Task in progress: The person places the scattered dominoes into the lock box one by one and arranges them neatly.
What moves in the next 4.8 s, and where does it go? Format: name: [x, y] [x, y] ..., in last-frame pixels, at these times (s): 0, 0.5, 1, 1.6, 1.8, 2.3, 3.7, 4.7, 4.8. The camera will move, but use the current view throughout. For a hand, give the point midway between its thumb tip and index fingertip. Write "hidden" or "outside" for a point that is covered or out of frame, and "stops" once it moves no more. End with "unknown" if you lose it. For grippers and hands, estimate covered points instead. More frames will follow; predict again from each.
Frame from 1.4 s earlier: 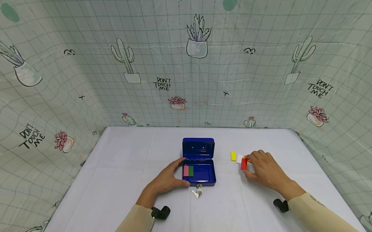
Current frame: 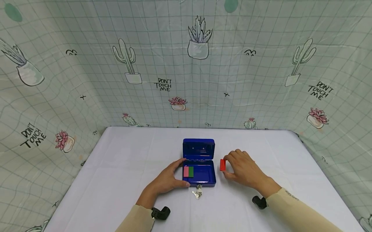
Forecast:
red domino: [223, 165] [209, 167] [201, 168] [199, 170] [198, 170] stops
right hand: [225, 165] [211, 166] [203, 168] [201, 169] [200, 170] [199, 171] [198, 170] [208, 167] [210, 167]

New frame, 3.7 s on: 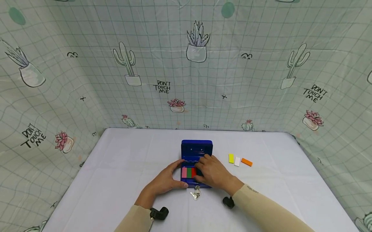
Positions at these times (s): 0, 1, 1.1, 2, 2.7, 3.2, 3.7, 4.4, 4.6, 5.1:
right hand: [197, 171] [206, 168] [208, 168] [222, 164] [233, 162] [236, 161] [239, 161] stops

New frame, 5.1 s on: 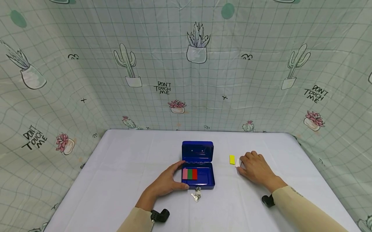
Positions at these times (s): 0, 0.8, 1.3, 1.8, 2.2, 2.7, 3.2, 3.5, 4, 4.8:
white domino: [238, 162] [239, 162] [239, 163] [238, 164] [235, 164] [230, 165] [223, 166] [217, 166] [209, 168] [202, 172]
right hand: [241, 163] [241, 163] [241, 164] [240, 164] [237, 164] [233, 164] [225, 165] [219, 166] [210, 168] [204, 172]

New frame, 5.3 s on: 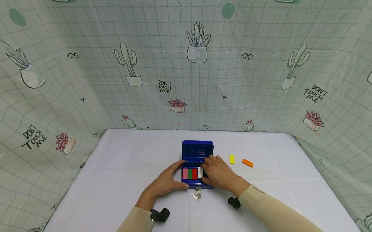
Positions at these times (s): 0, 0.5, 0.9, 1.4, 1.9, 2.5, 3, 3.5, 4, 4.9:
right hand: [203, 172] [202, 173] [202, 174] [203, 173] [203, 172] [206, 170] [216, 167] [232, 164] [249, 166] [248, 172]

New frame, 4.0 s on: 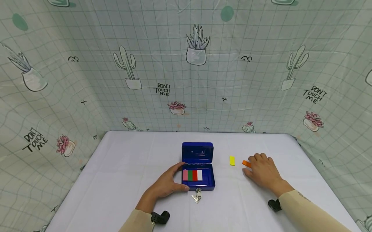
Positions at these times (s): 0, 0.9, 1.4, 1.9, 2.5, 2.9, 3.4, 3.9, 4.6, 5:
orange domino: [247, 164] [244, 165] [243, 165] [243, 164] [243, 164] [241, 163] [238, 164] [236, 165] [231, 165] [227, 165]
right hand: [248, 164] [247, 171] [246, 165] [244, 165] [245, 164] [243, 163] [240, 164] [238, 165] [233, 165] [229, 165]

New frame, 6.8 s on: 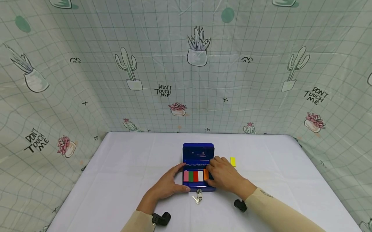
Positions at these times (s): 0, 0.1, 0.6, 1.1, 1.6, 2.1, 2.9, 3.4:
right hand: [208, 174] [208, 175] [207, 176] [207, 176] [207, 174] [211, 169] [231, 161] [235, 161]

